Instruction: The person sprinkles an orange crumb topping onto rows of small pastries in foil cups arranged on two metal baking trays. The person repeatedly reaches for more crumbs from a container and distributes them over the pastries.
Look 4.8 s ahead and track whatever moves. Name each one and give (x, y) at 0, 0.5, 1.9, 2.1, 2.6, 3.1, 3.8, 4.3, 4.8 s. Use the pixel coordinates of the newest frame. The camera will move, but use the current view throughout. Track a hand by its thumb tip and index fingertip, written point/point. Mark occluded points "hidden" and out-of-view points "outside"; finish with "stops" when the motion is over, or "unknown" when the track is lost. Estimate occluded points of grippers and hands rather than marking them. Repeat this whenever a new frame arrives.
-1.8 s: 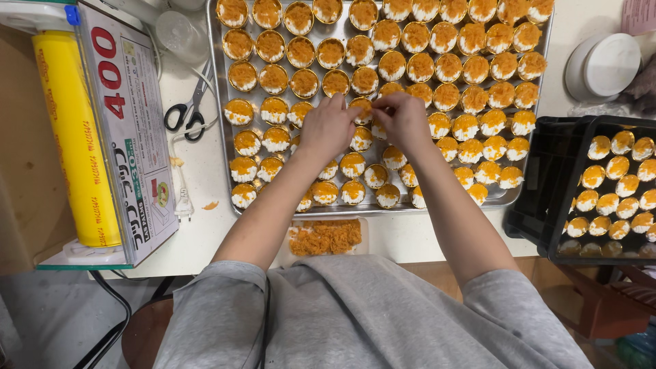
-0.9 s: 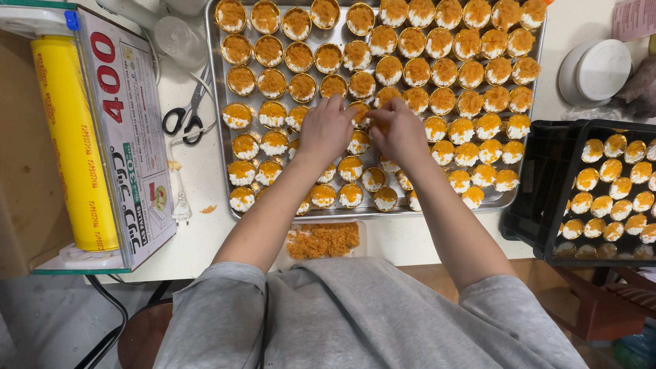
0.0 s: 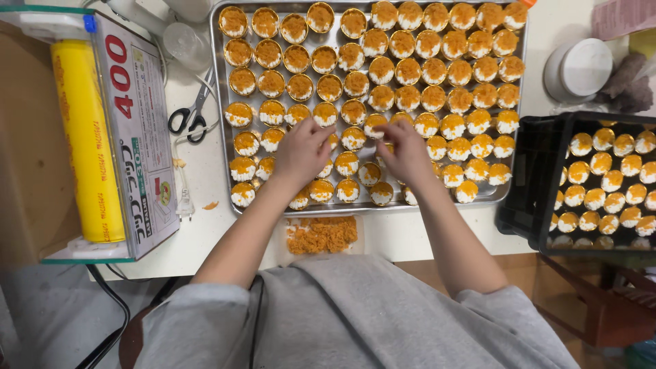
pinch of orange crumb topping: hidden hidden (335, 236) (334, 234) (349, 227) (339, 237) (339, 213) (334, 160) (323, 115)
left hand: (327, 142)/(335, 131) (290, 205)/(292, 193) (327, 241)/(328, 226) (327, 242)/(329, 225) (328, 252)/(329, 232) (335, 240)/(337, 239) (335, 221)/(336, 216) (325, 164)/(328, 160) (309, 126)/(311, 122)
right hand: (379, 143)/(374, 130) (342, 237)/(340, 229) (344, 237)/(343, 236) (347, 235)/(346, 233) (354, 228)/(354, 230) (345, 238)/(344, 240) (343, 217)/(345, 218) (344, 159)/(343, 163) (329, 114)/(331, 114)

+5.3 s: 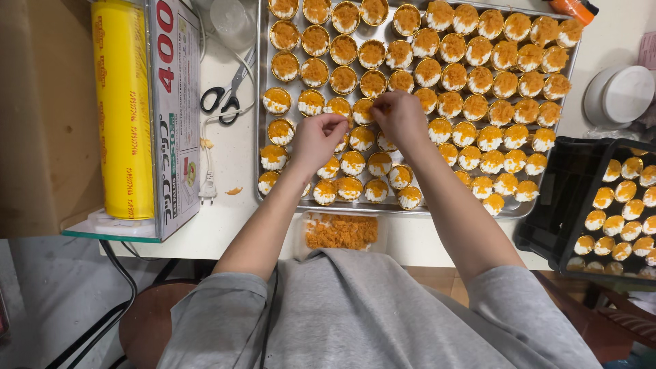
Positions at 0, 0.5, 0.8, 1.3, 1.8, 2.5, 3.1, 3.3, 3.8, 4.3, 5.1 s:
left hand: (346, 125)/(347, 121) (347, 122)/(348, 119) (357, 119)/(359, 118) (359, 118)/(360, 116) (362, 120)/(364, 118) (359, 120)/(357, 118) (363, 113)/(363, 111) (362, 111)/(359, 110) (357, 109)/(358, 105) (353, 118)/(362, 103) (352, 123)/(362, 110)
right hand: (373, 111)/(376, 106) (381, 122)/(377, 112) (367, 124)/(369, 120) (377, 119)/(378, 122) (376, 121)/(376, 126) (376, 123)/(380, 126) (372, 119)/(375, 115) (373, 116)/(375, 112) (373, 115)/(375, 113) (377, 125)/(376, 115) (380, 127)/(377, 115)

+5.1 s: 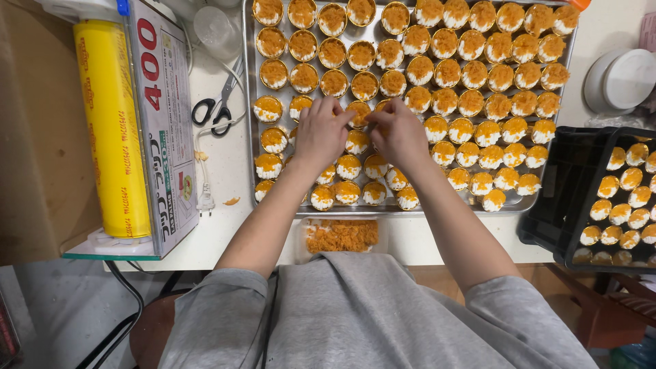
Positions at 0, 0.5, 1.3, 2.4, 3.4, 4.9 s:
pinch of orange crumb topping: hidden hidden hidden (345, 258) (347, 255) (323, 115)
left hand: (343, 129)/(353, 115) (342, 130)/(353, 115) (299, 179)/(305, 167) (328, 247)/(330, 235) (345, 243)/(347, 238) (322, 118)/(319, 118)
right hand: (372, 131)/(368, 119) (379, 129)/(372, 111) (386, 204)/(380, 194) (349, 255)/(348, 247) (354, 244)/(351, 241) (332, 116)/(333, 113)

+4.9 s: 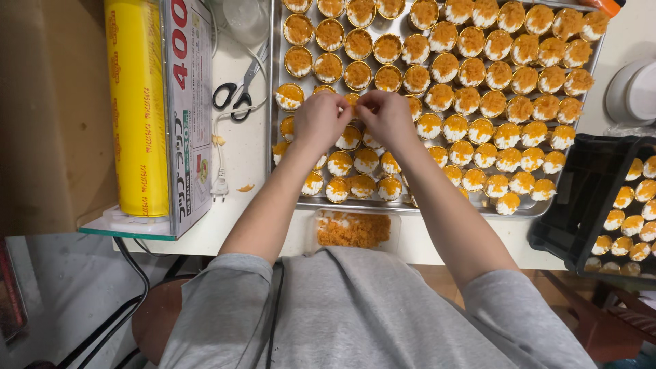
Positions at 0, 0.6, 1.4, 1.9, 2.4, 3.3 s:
pinch of orange crumb topping: (353, 105) (355, 103) (354, 105) (351, 110) (352, 110) (352, 121)
left hand: (349, 109)/(345, 109) (351, 109)/(347, 108) (346, 111)/(354, 101) (340, 119)/(347, 111) (343, 118)/(352, 107) (316, 171)/(321, 160)
right hand: (358, 108)/(360, 104) (362, 107)/(362, 101) (370, 113)/(365, 105) (364, 121)/(363, 112) (368, 124)/(364, 113) (362, 229)/(364, 226)

